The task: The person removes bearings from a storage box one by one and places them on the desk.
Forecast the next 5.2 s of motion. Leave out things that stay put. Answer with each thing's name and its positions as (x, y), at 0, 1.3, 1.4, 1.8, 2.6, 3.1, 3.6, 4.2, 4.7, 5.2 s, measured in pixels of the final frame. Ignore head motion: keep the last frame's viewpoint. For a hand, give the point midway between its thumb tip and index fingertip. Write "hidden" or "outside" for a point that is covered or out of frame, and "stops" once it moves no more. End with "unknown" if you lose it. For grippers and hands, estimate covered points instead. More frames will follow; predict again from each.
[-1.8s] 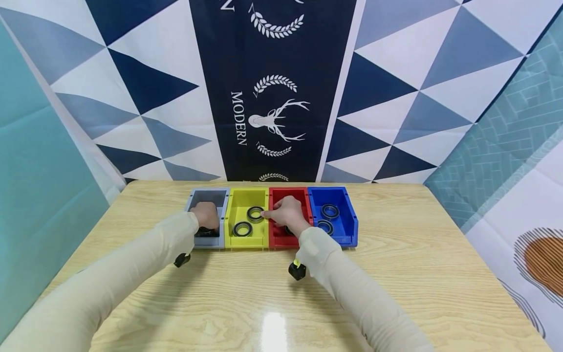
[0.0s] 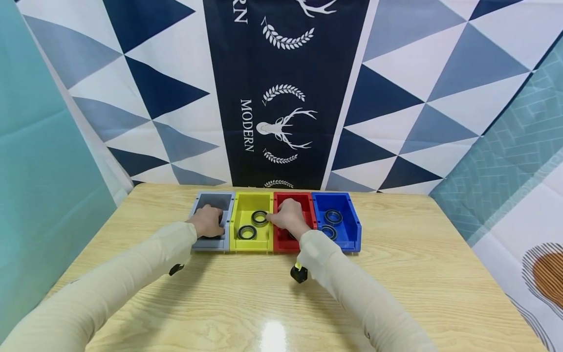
black and silver ring bearing: (214, 231) (209, 234) (209, 234) (205, 243) (186, 262) (178, 266) (184, 267) (188, 265) stops
left hand: (232, 225) (225, 237) (225, 239) (223, 245) (204, 263) (196, 268) (202, 269) (204, 272) (204, 271) (207, 265)

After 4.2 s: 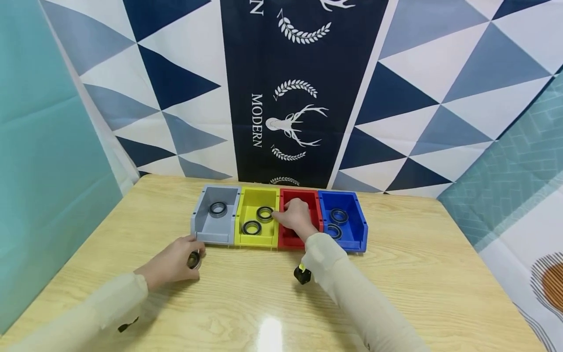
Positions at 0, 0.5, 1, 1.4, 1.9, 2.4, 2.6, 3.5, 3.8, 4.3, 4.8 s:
black and silver ring bearing: (217, 208) (217, 208) (217, 208) (217, 208) (217, 208) (217, 208) (217, 208) (219, 215) (218, 219) (218, 222) (220, 225)
left hand: (208, 266) (208, 266) (212, 260) (221, 237) (227, 222) (231, 213) (231, 211) (234, 215) (234, 219) (235, 213) (241, 215)

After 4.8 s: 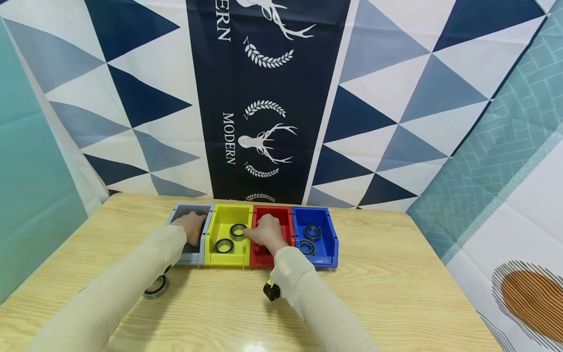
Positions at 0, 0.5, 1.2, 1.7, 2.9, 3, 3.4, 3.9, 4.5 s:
black and silver ring bearing: (191, 241) (192, 240) (194, 236) (195, 231) (174, 250) (172, 254) (158, 276) (152, 301) (145, 310)
left hand: (213, 230) (212, 230) (211, 230) (211, 231) (192, 255) (189, 259) (177, 281) (168, 310) (164, 318)

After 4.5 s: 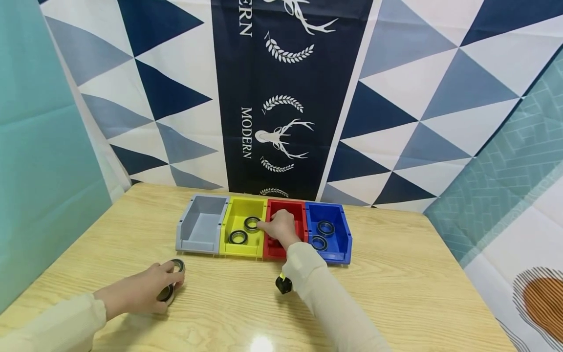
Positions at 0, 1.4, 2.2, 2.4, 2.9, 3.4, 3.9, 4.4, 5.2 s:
left hand: (181, 303) (220, 258) (250, 239) (250, 237) (252, 234) (250, 237) (250, 239) (250, 240) (258, 237)
right hand: (270, 227) (270, 222) (283, 223) (290, 219) (313, 216) (314, 229) stops

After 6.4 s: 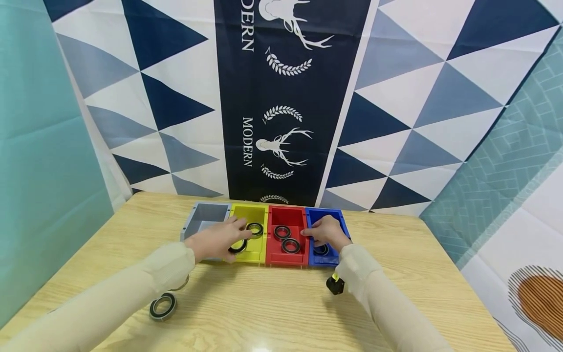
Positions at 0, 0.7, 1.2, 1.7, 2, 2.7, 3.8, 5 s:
black and silver ring bearing: (237, 244) (220, 263) (212, 273) (211, 281) stops
left hand: (252, 250) (234, 268) (226, 279) (223, 287) (224, 287) (243, 261) (266, 234) (266, 233)

